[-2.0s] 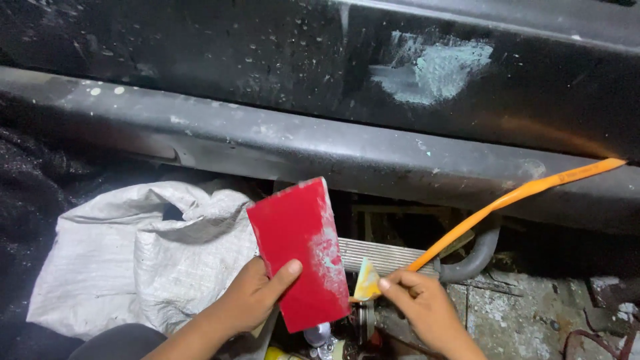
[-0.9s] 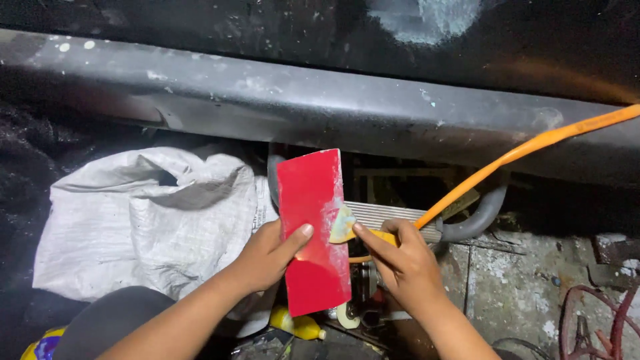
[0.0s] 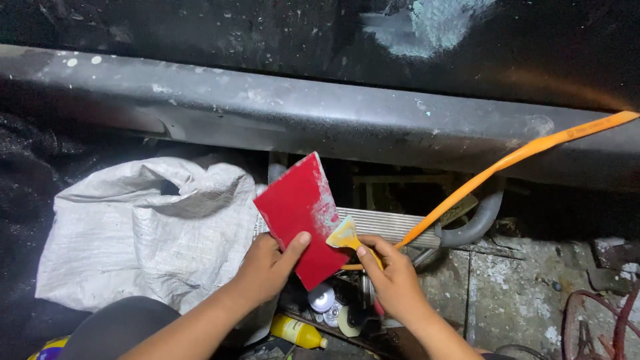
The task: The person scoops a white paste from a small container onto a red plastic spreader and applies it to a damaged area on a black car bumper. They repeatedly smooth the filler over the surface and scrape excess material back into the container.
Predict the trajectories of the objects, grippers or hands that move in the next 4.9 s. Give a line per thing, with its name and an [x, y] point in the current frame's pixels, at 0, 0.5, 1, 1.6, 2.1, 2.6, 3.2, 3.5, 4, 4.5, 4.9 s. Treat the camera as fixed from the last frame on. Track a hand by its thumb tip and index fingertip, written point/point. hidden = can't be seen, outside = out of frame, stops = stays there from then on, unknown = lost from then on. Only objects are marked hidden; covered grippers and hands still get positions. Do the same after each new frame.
red rectangular plastic spreader: [303, 220] [308, 237] [313, 244] [321, 250] [325, 248] [325, 250] [296, 217] [339, 235] [304, 225] [349, 258] [346, 252]
small yellow putty knife: [350, 239] [349, 243] [349, 244] [351, 245] [358, 237] [356, 245] [367, 241] [362, 242] [347, 242] [360, 248] [370, 252]
left hand: [307, 238]/[313, 247] [319, 260]/[328, 260] [324, 262]/[332, 261] [328, 266]/[335, 264] [331, 267]/[331, 276] [318, 245]/[328, 236] [299, 239]/[306, 241] [330, 265]/[337, 233] [304, 231]/[308, 243] [322, 275]/[347, 237] [320, 274]/[345, 231]
right hand: [359, 249]/[350, 241] [359, 249]/[354, 247] [358, 251]/[351, 248] [357, 252]/[351, 249] [367, 247]/[361, 240] [374, 257]/[360, 235] [379, 248]/[373, 239] [374, 252]/[366, 242] [365, 263]/[347, 237] [360, 256]/[354, 272] [372, 252]/[359, 249]

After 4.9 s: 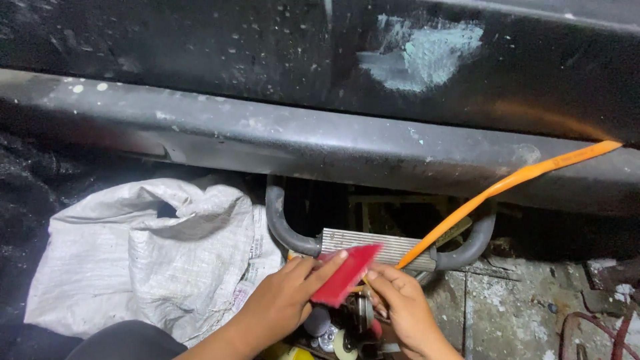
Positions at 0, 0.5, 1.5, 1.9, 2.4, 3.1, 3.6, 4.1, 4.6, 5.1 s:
red rectangular plastic spreader: [342, 274] [306, 259] [346, 278] [311, 258] [278, 226] [337, 262] [300, 246] [334, 272] [330, 234] [282, 234]
small yellow putty knife: [366, 274] [343, 267] [365, 253] [351, 258] [362, 259] [363, 265] [336, 262] [359, 283] [407, 243] [338, 254]
left hand: [316, 295]/[341, 252] [305, 258]/[314, 256] [316, 285]/[347, 252] [308, 255]/[322, 261] [285, 247]/[291, 236] [310, 288]/[337, 245] [299, 244]/[311, 251] [323, 284]/[337, 248] [316, 265]/[315, 266] [285, 239]/[295, 248]
right hand: [368, 274]/[355, 271] [356, 283]/[346, 261] [377, 273]/[359, 274] [363, 279]/[354, 254] [371, 270]/[366, 256] [367, 275]/[355, 259] [356, 288]/[339, 259] [346, 277]/[332, 268] [411, 261]/[406, 243] [352, 286]/[340, 252]

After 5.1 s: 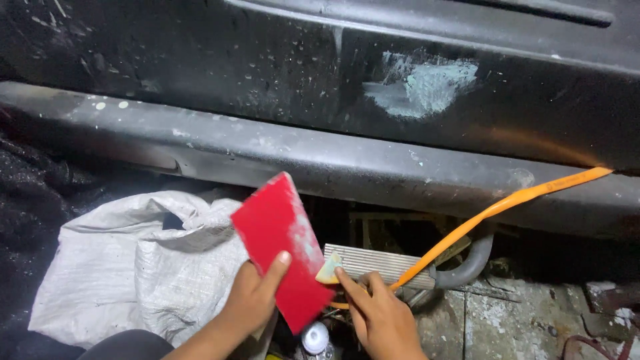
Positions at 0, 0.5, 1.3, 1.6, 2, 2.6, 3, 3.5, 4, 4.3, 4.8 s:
red rectangular plastic spreader: [283, 251] [350, 302] [312, 277] [275, 243] [346, 298] [308, 275] [304, 256] [338, 287] [304, 265] [295, 246] [323, 281]
small yellow putty knife: [337, 272] [339, 274] [342, 276] [362, 280] [353, 279] [340, 278] [356, 280] [386, 278] [341, 280] [352, 276] [387, 264]
left hand: [286, 256]/[296, 265] [324, 307]/[350, 276] [311, 270]/[324, 275] [275, 248]/[286, 251] [319, 300]/[348, 274] [309, 274]/[317, 286] [305, 249]/[306, 266] [307, 309]/[340, 267] [306, 270]/[309, 293] [293, 269]/[293, 240] [320, 289]/[317, 299]
right hand: [351, 304]/[339, 270] [352, 292]/[340, 295] [355, 303]/[345, 271] [371, 292]/[365, 277] [368, 293]/[371, 317] [356, 304]/[343, 274] [364, 290]/[361, 275] [400, 292]/[381, 279] [356, 304]/[343, 274] [359, 286]/[359, 274] [393, 280]/[397, 262]

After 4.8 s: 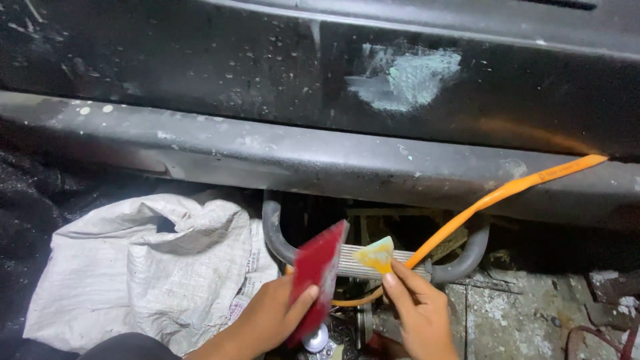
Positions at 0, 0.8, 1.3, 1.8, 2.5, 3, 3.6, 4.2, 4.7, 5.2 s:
red rectangular plastic spreader: [316, 280] [333, 285] [290, 247] [288, 250] [299, 253] [288, 259] [286, 246] [307, 160] [367, 105] [347, 146]
small yellow putty knife: [381, 261] [386, 228] [389, 201] [412, 146] [383, 128] [392, 139] [404, 132] [409, 126] [424, 176] [466, 178]
left hand: [314, 288]/[311, 298] [299, 299]/[336, 263] [284, 244]/[295, 241] [285, 257]/[291, 253] [299, 257]/[310, 256] [289, 262]/[296, 266] [290, 258]/[292, 253] [295, 179]/[327, 123] [384, 135]/[418, 93] [355, 164]/[387, 132]
right hand: [387, 276]/[391, 258] [351, 294]/[354, 308] [392, 232]/[395, 201] [411, 181]/[411, 145] [383, 156]/[391, 122] [384, 165]/[395, 134] [390, 172]/[406, 133] [394, 171]/[411, 128] [418, 207]/[426, 176] [452, 212]/[468, 177]

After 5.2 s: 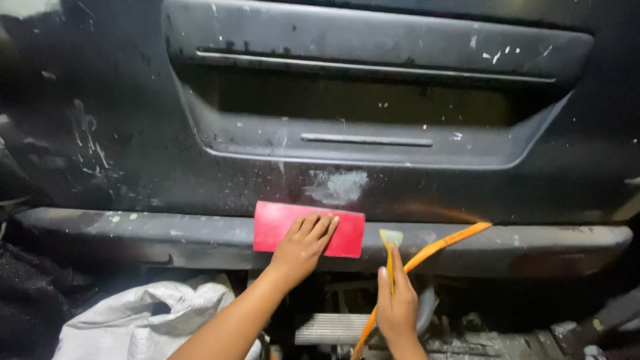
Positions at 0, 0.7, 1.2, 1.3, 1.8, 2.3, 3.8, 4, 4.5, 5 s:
red rectangular plastic spreader: [309, 230] [259, 271] [273, 245] [282, 233] [314, 220] [334, 211] [289, 324] [295, 341] [302, 344] [252, 297]
small yellow putty knife: [390, 246] [325, 232] [349, 206] [351, 218] [376, 250] [397, 254] [330, 336] [326, 339] [362, 315] [320, 323]
left hand: [317, 243]/[335, 219] [261, 281]/[278, 252] [277, 253]/[296, 227] [286, 242]/[306, 217] [328, 230]/[341, 216] [346, 224]/[362, 203] [296, 339]/[307, 338] [301, 354]/[307, 359] [303, 356]/outside [255, 307]/[266, 299]
right hand: [384, 271]/[393, 246] [319, 258]/[322, 233] [341, 233]/[344, 205] [338, 249]/[341, 222] [369, 270]/[377, 248] [392, 276]/[398, 253] [338, 338]/[337, 356] [333, 339]/[325, 350] [368, 326]/[365, 314] [332, 341]/[323, 317]

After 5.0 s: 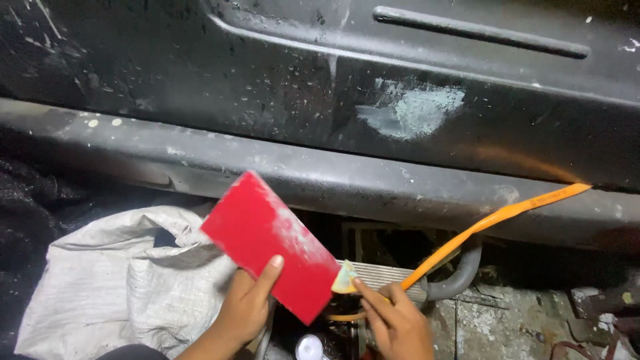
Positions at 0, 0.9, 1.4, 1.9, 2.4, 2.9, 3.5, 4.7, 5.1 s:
red rectangular plastic spreader: [271, 246] [355, 318] [347, 310] [316, 293] [307, 291] [287, 257] [308, 277] [322, 301] [325, 305]
small yellow putty knife: [352, 283] [364, 279] [375, 287] [394, 287] [353, 303] [378, 290] [364, 291] [355, 298] [355, 299]
left hand: [276, 260]/[288, 249] outside/[363, 308] [321, 317]/[345, 284] [312, 294]/[321, 289] [305, 297]/[314, 283] [292, 276]/[304, 273] [319, 298]/[328, 295] [331, 316]/[333, 317] [331, 321]/[329, 332]
right hand: [365, 305]/[358, 278] [366, 320]/[358, 289] [389, 317]/[374, 299] [405, 304]/[402, 289] [370, 319]/[361, 294] [395, 303]/[383, 292] [370, 296]/[361, 300] [360, 303]/[350, 304] [361, 305]/[353, 307]

